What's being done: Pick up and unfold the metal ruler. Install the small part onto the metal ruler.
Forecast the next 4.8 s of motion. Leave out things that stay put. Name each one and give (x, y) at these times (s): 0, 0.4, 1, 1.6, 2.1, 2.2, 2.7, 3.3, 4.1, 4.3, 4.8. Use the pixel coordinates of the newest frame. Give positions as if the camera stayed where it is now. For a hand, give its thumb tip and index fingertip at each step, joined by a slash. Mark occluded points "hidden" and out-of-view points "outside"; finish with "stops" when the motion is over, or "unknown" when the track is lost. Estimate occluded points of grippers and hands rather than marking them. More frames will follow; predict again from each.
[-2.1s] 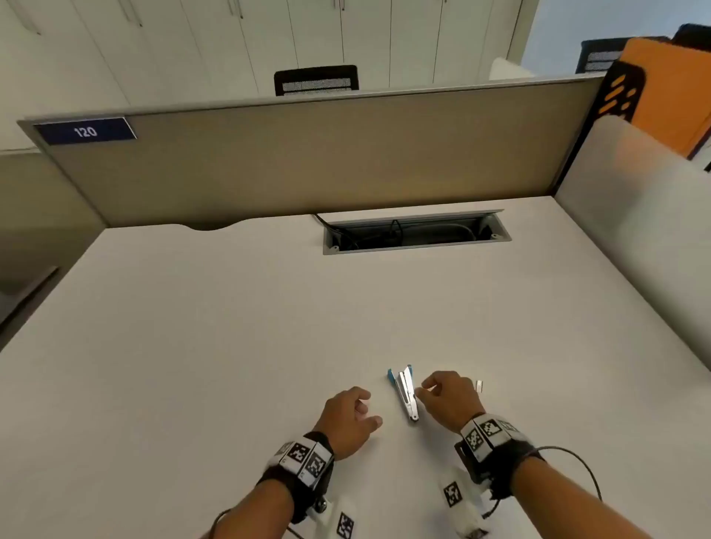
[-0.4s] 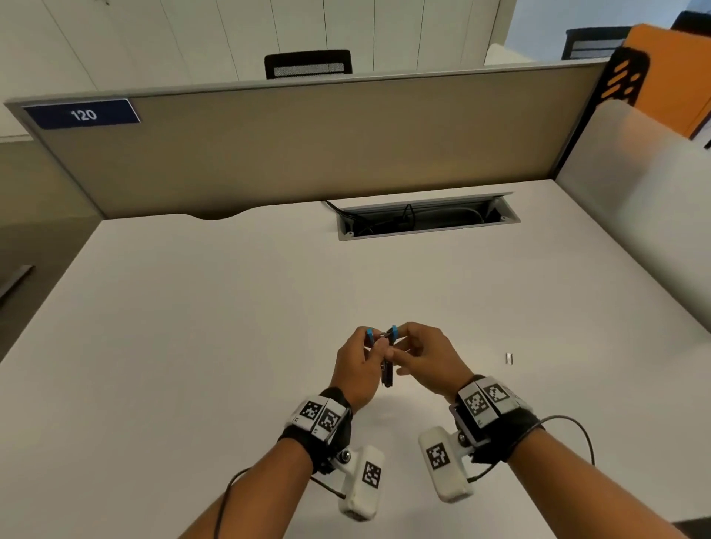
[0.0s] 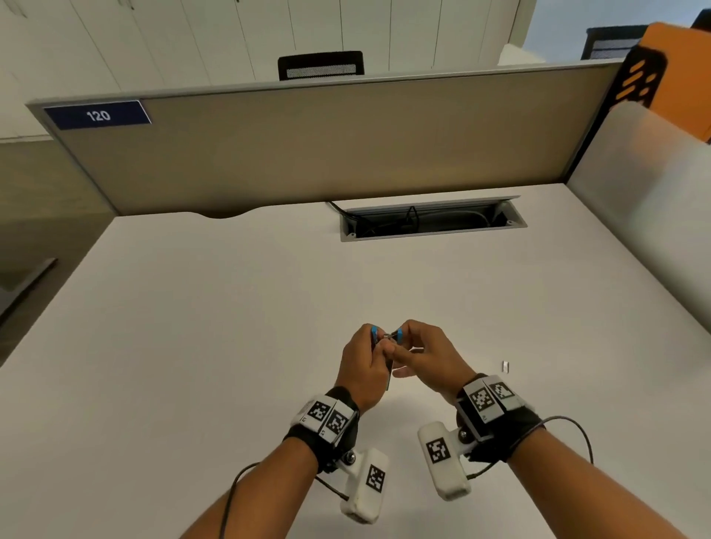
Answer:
folding metal ruler with blue tips (stapler-like): (388, 351) (415, 334) (406, 336) (397, 333) (383, 333) (384, 334) (385, 338) (408, 352) stops
left hand: (384, 340)/(386, 346) (409, 328)/(416, 336) (362, 316)/(364, 306) (369, 331)/(374, 313) (363, 327)/(369, 315) (365, 327)/(372, 315) (374, 330)/(379, 318) (363, 336)/(369, 321) (368, 339)/(369, 327) stops
right hand: (382, 342)/(392, 347) (414, 331)/(423, 336) (451, 336)/(454, 330) (406, 337)/(398, 322) (382, 336)/(362, 322) (381, 337)/(363, 324) (385, 336)/(383, 335) (390, 336)/(394, 331) (392, 334)/(393, 335) stops

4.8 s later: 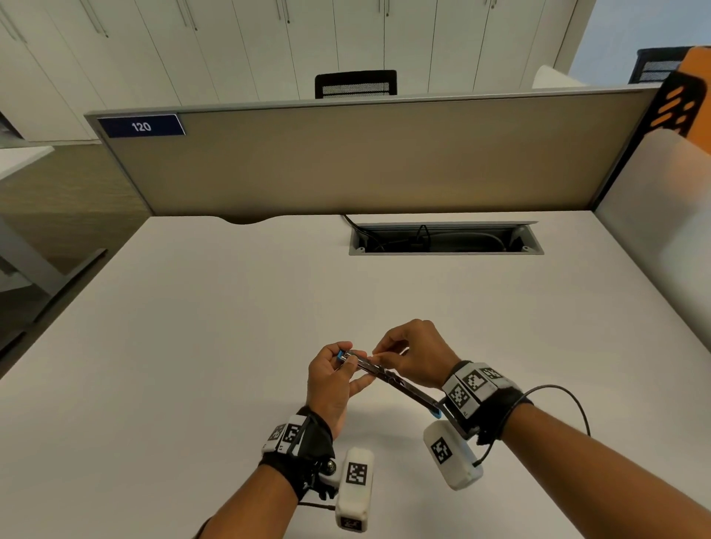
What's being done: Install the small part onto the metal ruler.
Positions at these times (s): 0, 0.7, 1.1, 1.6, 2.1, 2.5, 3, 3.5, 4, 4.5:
folding metal ruler with blue tips (stapler-like): (389, 378) (390, 379) (391, 379) (377, 371) (377, 370) (387, 378) (399, 384) stops
left hand: (352, 358)/(353, 345) (352, 357)/(354, 344) (355, 357)/(356, 346) (358, 355)/(360, 343) (364, 352)/(363, 342) (365, 355)/(367, 345) (371, 356)/(375, 345) (367, 361)/(370, 349) stops
right hand: (373, 356)/(373, 356) (373, 356)/(374, 357) (382, 356)/(380, 358) (373, 365)/(365, 362) (367, 359)/(354, 348) (369, 357)/(362, 356) (377, 363)/(376, 363) (381, 365)/(389, 368) (385, 367)/(385, 365) (396, 368)/(393, 368)

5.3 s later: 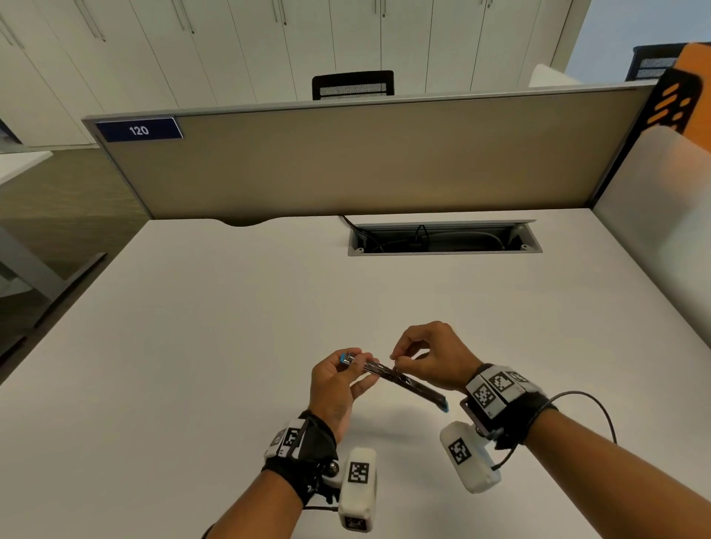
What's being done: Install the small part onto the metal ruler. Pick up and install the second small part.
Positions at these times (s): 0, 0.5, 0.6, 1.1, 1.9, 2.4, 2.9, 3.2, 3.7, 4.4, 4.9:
folding metal ruler with blue tips (stapler-like): (396, 378) (394, 371) (393, 370) (401, 372) (411, 373) (414, 373) (412, 374) (409, 372) (391, 365) (382, 364) (394, 364)
small silver metal part (staple strip): hidden hidden hidden (497, 398) (500, 381) (463, 331) (408, 333) (396, 345) (389, 358) (382, 362) hidden
left hand: (362, 357)/(365, 352) (360, 356)/(366, 348) (362, 356)/(366, 346) (371, 356)/(371, 347) (378, 357)/(378, 349) (377, 357)/(378, 350) (372, 358)/(373, 350) stops
right hand: (399, 362)/(394, 362) (404, 359)/(400, 355) (408, 357)/(401, 351) (468, 363)/(461, 358) (489, 388)/(490, 390) (466, 334)/(463, 329) (415, 335)/(413, 330) (403, 344)/(399, 342) (392, 357)/(389, 357) (386, 361)/(384, 359) (407, 360)/(397, 363)

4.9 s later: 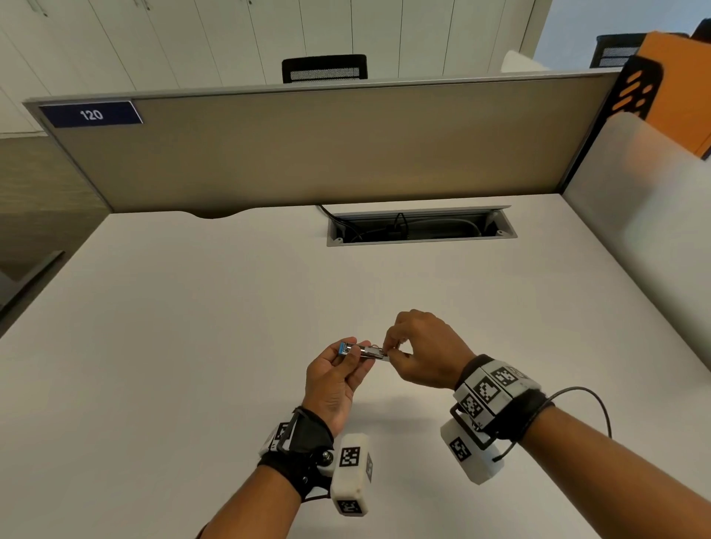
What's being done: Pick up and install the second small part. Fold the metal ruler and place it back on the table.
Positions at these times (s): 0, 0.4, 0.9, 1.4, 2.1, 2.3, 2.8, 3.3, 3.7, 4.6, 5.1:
folding metal ruler with blue tips (stapler-like): (379, 355) (371, 355) (383, 358) (375, 356) (384, 355) (380, 350) (383, 348) (367, 340) (372, 346) (377, 348) (379, 349)
left hand: (355, 348)/(355, 339) (356, 349)/(356, 340) (350, 349)/(350, 339) (356, 347)/(357, 338) (353, 346)/(354, 337) (343, 343)/(344, 335) (349, 345)/(347, 335) (359, 350)/(357, 343) (365, 352)/(363, 346) (370, 352)/(366, 351) (371, 349)/(369, 347)
right hand: (392, 349)/(382, 354) (380, 351)/(363, 352) (390, 349)/(386, 341) (374, 347)/(366, 342) (388, 354)/(377, 330) (409, 357)/(403, 356) (381, 333)/(385, 315) (365, 350)/(365, 323) (374, 352)/(371, 319) (369, 352)/(381, 354) (370, 351)/(382, 358)

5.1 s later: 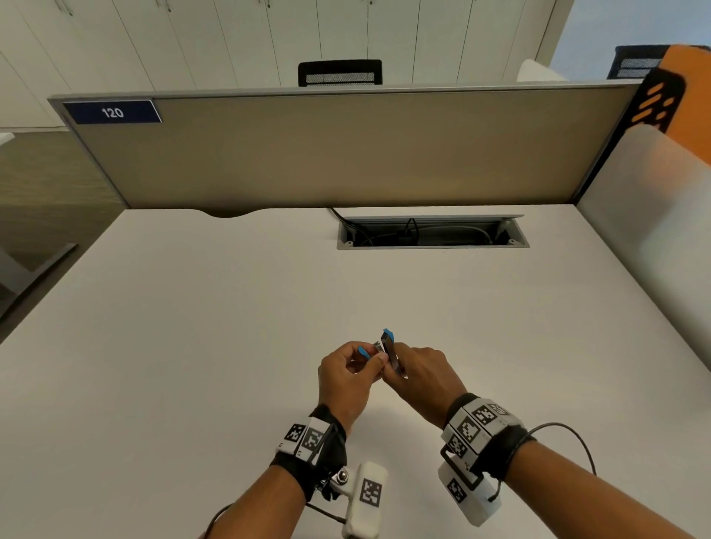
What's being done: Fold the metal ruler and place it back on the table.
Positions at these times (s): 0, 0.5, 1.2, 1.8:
folding metal ruler with blue tips (stapler-like): (388, 355) (386, 354) (372, 357) (332, 337)
left hand: (380, 354)/(378, 352) (382, 354)/(379, 350) (365, 354)/(365, 350) (318, 360)/(310, 345)
right hand: (379, 357)/(391, 364) (377, 358)/(389, 363) (371, 369)/(369, 354) (336, 355)/(339, 354)

